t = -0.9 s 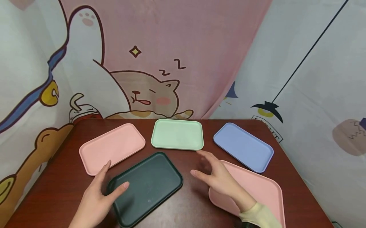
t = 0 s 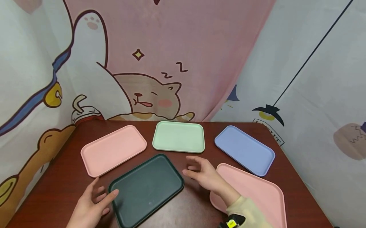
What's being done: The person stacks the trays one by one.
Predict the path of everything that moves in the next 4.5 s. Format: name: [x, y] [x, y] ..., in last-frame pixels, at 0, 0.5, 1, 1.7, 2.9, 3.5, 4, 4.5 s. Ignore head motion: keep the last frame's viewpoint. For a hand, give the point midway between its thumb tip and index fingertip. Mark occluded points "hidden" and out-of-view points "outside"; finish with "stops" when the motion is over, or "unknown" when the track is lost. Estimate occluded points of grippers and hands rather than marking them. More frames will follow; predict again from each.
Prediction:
dark green tray: [146, 189] [146, 189] [146, 189] [146, 190] [153, 190] [158, 187] [165, 183] [173, 179]
left hand: [109, 184] [110, 188] [111, 189] [112, 192] [119, 189] [124, 181] [132, 176] [141, 170]
right hand: [188, 164] [183, 165] [180, 167] [181, 168] [188, 174] [196, 174] [203, 172] [210, 173]

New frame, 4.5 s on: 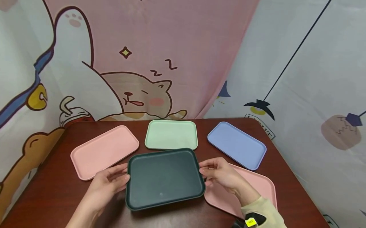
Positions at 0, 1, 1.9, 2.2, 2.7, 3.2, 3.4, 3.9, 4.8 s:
left hand: [133, 171] [138, 166] [139, 166] [139, 166] stops

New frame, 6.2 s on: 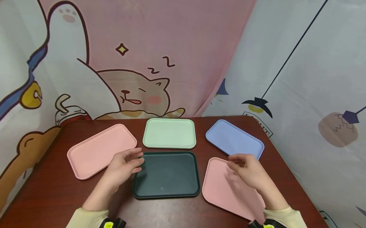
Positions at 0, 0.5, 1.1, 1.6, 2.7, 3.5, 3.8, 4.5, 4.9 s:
large pink tray: [239, 190] [239, 190] [239, 190] [239, 190] [239, 190] [243, 191] [244, 191] [243, 185] [238, 181]
left hand: [146, 154] [164, 152] [183, 152] [203, 157] [215, 163] [216, 169] [216, 165] [214, 161] [207, 159]
right hand: [232, 162] [251, 166] [271, 170] [281, 179] [278, 191] [279, 192] [280, 189] [279, 185] [274, 179]

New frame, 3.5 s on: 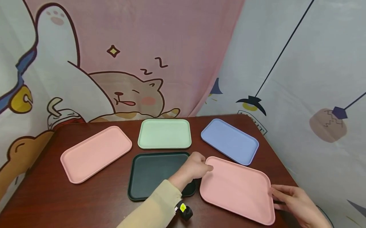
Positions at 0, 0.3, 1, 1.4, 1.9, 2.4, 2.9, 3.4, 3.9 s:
large pink tray: [237, 189] [239, 189] [237, 183] [232, 179] [221, 174] [212, 171] [201, 168] [192, 169] [185, 171]
left hand: [211, 168] [211, 164] [208, 161] [202, 159] [191, 156] [180, 153] [170, 153] [161, 154] [155, 157]
right hand: [274, 188] [275, 186] [273, 182] [268, 176] [259, 168] [249, 162] [237, 160] [230, 159] [222, 160]

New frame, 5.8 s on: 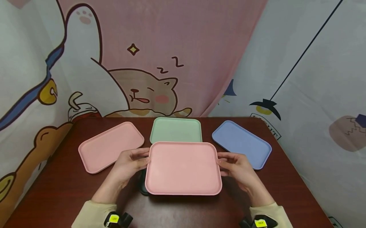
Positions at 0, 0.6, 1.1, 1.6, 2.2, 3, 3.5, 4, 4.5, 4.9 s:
large pink tray: [184, 167] [179, 167] [178, 168] [176, 169] [175, 170] stops
left hand: [154, 155] [151, 155] [149, 156] [148, 157] [148, 158] stops
right hand: [221, 158] [217, 159] [215, 160] [213, 160] [211, 161] [209, 163] stops

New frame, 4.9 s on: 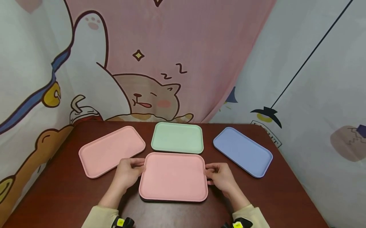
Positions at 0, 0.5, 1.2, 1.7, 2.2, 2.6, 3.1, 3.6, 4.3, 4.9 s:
left hand: [148, 165] [147, 166] [148, 166] [148, 165] [148, 166] [143, 163] [130, 158] [114, 157] [95, 160] [80, 161]
right hand: [208, 170] [207, 170] [208, 170] [207, 171] [208, 170] [209, 166] [206, 153] [192, 140] [165, 133] [149, 134]

